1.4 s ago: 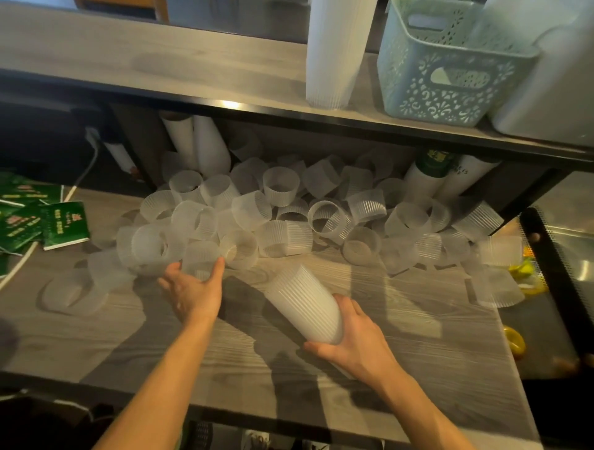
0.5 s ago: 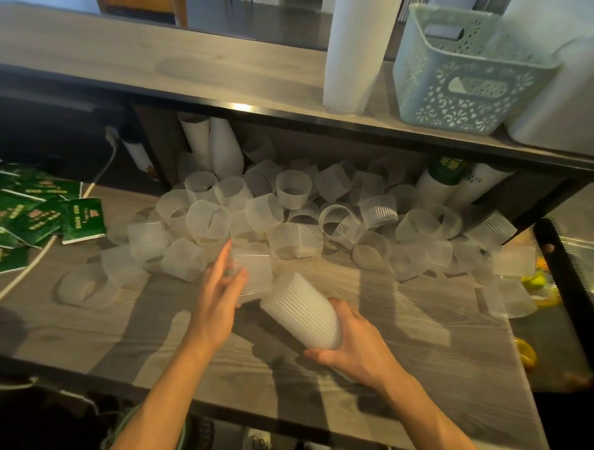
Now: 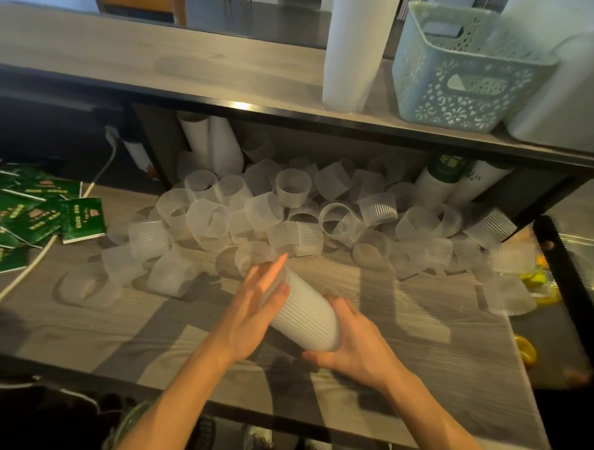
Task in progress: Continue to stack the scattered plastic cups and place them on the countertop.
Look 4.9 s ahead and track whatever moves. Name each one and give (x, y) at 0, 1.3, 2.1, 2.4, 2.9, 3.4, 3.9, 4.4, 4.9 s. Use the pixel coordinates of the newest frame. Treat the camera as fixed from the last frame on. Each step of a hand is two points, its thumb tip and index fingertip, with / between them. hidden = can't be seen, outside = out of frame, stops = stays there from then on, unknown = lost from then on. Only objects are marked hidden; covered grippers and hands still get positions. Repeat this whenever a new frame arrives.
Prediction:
tall stack of plastic cups: (306, 317) (295, 309) (304, 305) (285, 297) (255, 295) (244, 304) (258, 311) (256, 319) (259, 320)
clear ribbed plastic cup: (173, 275) (215, 261) (272, 273) hidden hidden hidden hidden hidden hidden
clear ribbed plastic cup: (90, 287) (90, 287) (90, 287) (90, 287) (90, 287) (129, 284) (165, 304) (202, 284) (224, 290)
left hand: (289, 284)/(290, 251) (224, 242)/(216, 234) (276, 270)/(260, 240) (187, 262)/(156, 241) (129, 284)/(77, 251) (148, 296)/(118, 266) (188, 309)/(150, 273) (209, 273)/(199, 252) (222, 283)/(227, 259)
right hand: (299, 356)/(315, 298) (288, 346)/(313, 297) (298, 343)/(320, 298) (283, 336)/(305, 289) (250, 334)/(277, 285) (240, 340)/(265, 290) (254, 350)/(280, 298) (258, 359)/(276, 302) (262, 360)/(282, 304)

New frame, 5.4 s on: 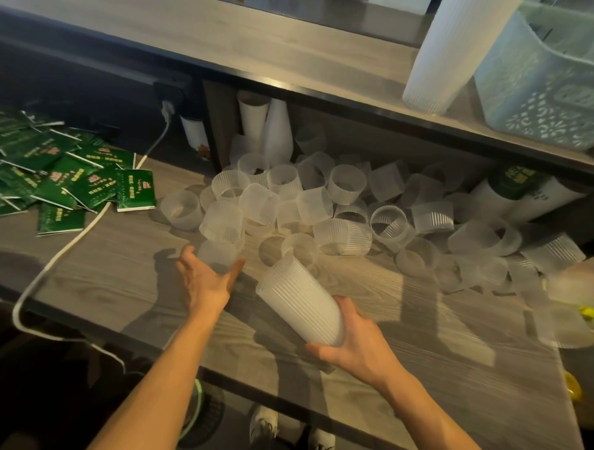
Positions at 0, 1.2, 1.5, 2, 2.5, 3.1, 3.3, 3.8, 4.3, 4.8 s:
tall stack of plastic cups: (306, 307) (327, 302) (317, 296) (330, 292) (346, 292) (369, 298) (358, 299) (330, 287) (330, 285) (340, 285)
clear ribbed plastic cup: (216, 256) (302, 269) hidden hidden hidden hidden hidden hidden hidden hidden
clear ribbed plastic cup: (223, 223) (223, 223) (223, 223) (216, 212) (306, 213) (386, 260) (357, 260) hidden hidden hidden
left hand: (246, 260)/(193, 246) (297, 258)/(285, 231) (244, 227)/(197, 203) (233, 220)/(192, 207) (284, 208)/(270, 169) (363, 252)/(361, 218) (325, 244)/(316, 217) (259, 222)/(270, 175) (268, 217)/(256, 183) (254, 208)/(238, 202)
right hand: (304, 347)/(328, 298) (324, 348)/(343, 294) (317, 337)/(340, 285) (322, 335)/(351, 284) (345, 330)/(366, 288) (357, 337)/(377, 287) (354, 343)/(372, 292) (330, 327)/(351, 284) (326, 321)/(353, 281) (338, 324)/(361, 279)

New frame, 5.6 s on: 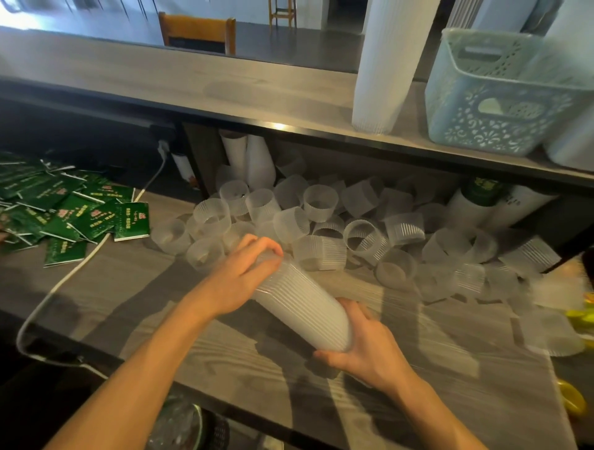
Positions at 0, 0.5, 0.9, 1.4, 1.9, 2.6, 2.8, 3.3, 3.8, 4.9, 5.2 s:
tall stack of plastic cups: (311, 313) (325, 315) (333, 309) (335, 305) (327, 317) (313, 303) (308, 295) (306, 302) (302, 300) (304, 283) (296, 276)
clear ribbed plastic cup: (275, 264) (275, 264) (281, 269) (268, 249) (287, 271) hidden hidden hidden hidden hidden hidden
clear ribbed plastic cup: (205, 254) (205, 254) (205, 254) (205, 254) (205, 254) (205, 254) (205, 254) (208, 250) (255, 243) hidden hidden
left hand: (280, 259)/(285, 260) (282, 256)/(273, 242) (292, 283)/(273, 243) (264, 230)/(264, 217) (287, 257)/(286, 241) (260, 244)/(247, 230) (227, 249)/(189, 236) (224, 258)/(194, 245) (265, 255)/(263, 219) (223, 229)/(182, 208) (231, 216)/(198, 190)
right hand: (316, 357)/(330, 298) (328, 357)/(347, 307) (332, 348)/(355, 304) (337, 343)/(358, 301) (327, 359)/(346, 311) (313, 348)/(336, 301) (306, 339)/(331, 295) (304, 346)/(329, 299) (305, 345)/(327, 298) (299, 319)/(333, 284) (291, 312)/(324, 277)

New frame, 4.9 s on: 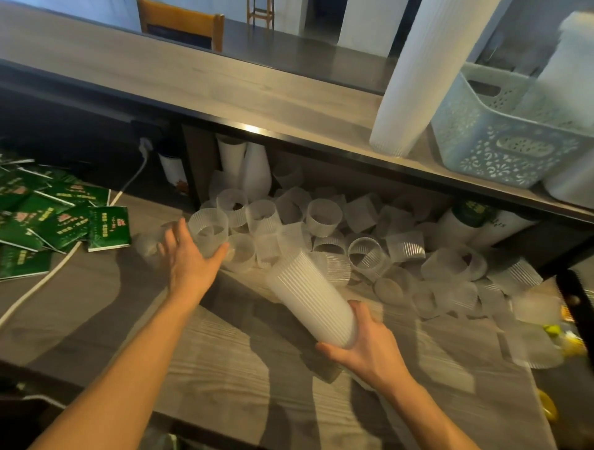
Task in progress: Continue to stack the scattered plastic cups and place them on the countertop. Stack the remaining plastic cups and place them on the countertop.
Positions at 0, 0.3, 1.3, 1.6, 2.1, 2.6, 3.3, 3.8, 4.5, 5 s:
tall stack of plastic cups: (317, 304) (307, 295) (312, 269) (320, 242) (339, 137) (357, 13) (352, 27) (350, 28) (344, 56) (344, 56)
clear ribbed plastic cup: (208, 228) (212, 223) (280, 220) hidden hidden hidden hidden hidden hidden hidden
left hand: (225, 244)/(179, 219) (232, 229)/(195, 199) (287, 221)/(289, 201) (292, 187)/(279, 161) (336, 148)/(329, 136) (361, 71)/(337, 9) (360, 70)/(333, 25) (337, 107)/(312, 70) (233, 235)/(231, 223) (241, 265)/(222, 243)
right hand: (317, 345)/(344, 304) (308, 338)/(334, 297) (307, 319)/(332, 278) (313, 291)/(340, 253) (319, 172)/(349, 148) (380, 40)/(354, 54) (328, 89)/(356, 65) (329, 112)/(351, 88) (281, 251)/(292, 207) (289, 257)/(289, 228)

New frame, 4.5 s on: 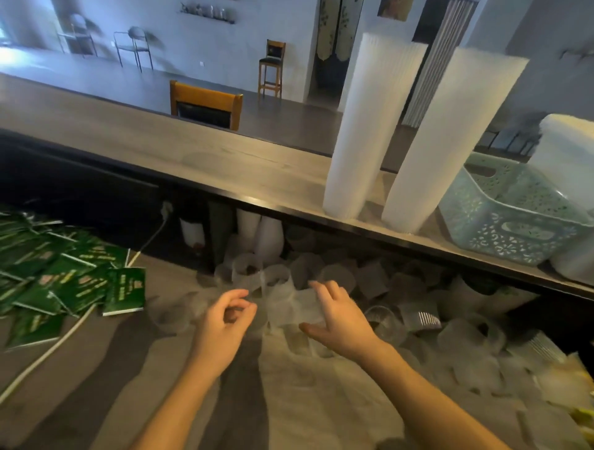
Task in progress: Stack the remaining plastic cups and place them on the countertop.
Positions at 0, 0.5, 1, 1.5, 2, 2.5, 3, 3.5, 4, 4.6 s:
clear ribbed plastic cup: (243, 311) (243, 311) (243, 311) (252, 315) (269, 342) (335, 399) (378, 437) hidden hidden hidden
clear ribbed plastic cup: hidden hidden (307, 316) (318, 309) (327, 347) (323, 408) (339, 419) (360, 416) (364, 425) (345, 416)
clear ribbed plastic cup: hidden hidden hidden hidden hidden (339, 356) (339, 356) (339, 356) (332, 353) (381, 409)
left hand: (252, 308)/(251, 296) (256, 337)/(238, 313) (268, 335)/(243, 303) (265, 330)/(238, 301) (267, 335)/(247, 321) (316, 394)/(302, 352) (350, 434)/(334, 378) (316, 342)/(294, 339) (329, 333)/(296, 337) (350, 402)/(327, 353)
right hand: (298, 324)/(309, 278) (303, 326)/(302, 295) (296, 331)/(307, 300) (309, 329)/(318, 290) (315, 373)/(334, 320) (304, 435)/(327, 364) (312, 445)/(333, 383) (340, 440)/(367, 387) (347, 449)/(369, 401) (324, 438)/(348, 383)

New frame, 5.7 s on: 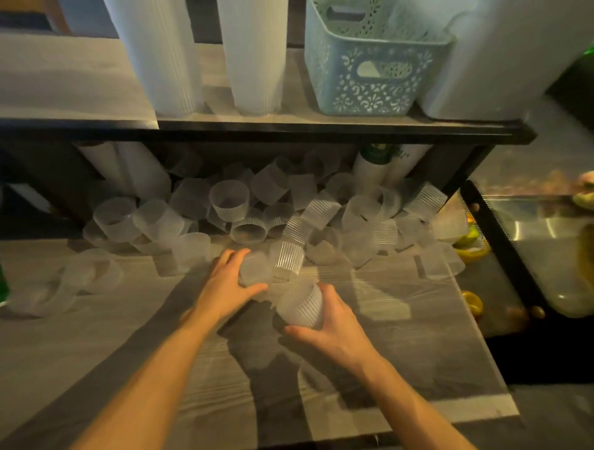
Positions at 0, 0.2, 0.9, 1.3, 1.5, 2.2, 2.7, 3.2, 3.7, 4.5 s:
clear ribbed plastic cup: (303, 305) (295, 306) (276, 319) (292, 330) (310, 329) (366, 328) (342, 319) (355, 323) (387, 293) (378, 278)
clear ribbed plastic cup: (257, 268) (239, 272) (246, 315) hidden hidden hidden hidden hidden hidden hidden
clear ribbed plastic cup: (287, 257) (287, 257) (287, 257) (287, 257) (287, 257) (326, 284) (321, 292) (337, 311) hidden hidden
clear ribbed plastic cup: (320, 211) (320, 211) (320, 211) (320, 211) (320, 211) (320, 211) (320, 211) (320, 211) (319, 212) (317, 224)
left hand: (266, 285)/(248, 247) (246, 267)/(229, 251) (257, 300)/(247, 255) (298, 312)/(294, 274) (311, 303)/(305, 274) (349, 277)/(311, 242) (334, 289)/(315, 267) (359, 321)/(334, 288) (326, 209)/(295, 212) (326, 220)/(313, 226)
right hand: (284, 329)/(308, 287) (278, 330)/(300, 288) (253, 347)/(274, 288) (272, 355)/(288, 297) (289, 356)/(306, 301) (351, 352)/(371, 307) (327, 346)/(343, 295) (335, 349)/(349, 302) (372, 316)/(387, 281) (366, 298)/(381, 266)

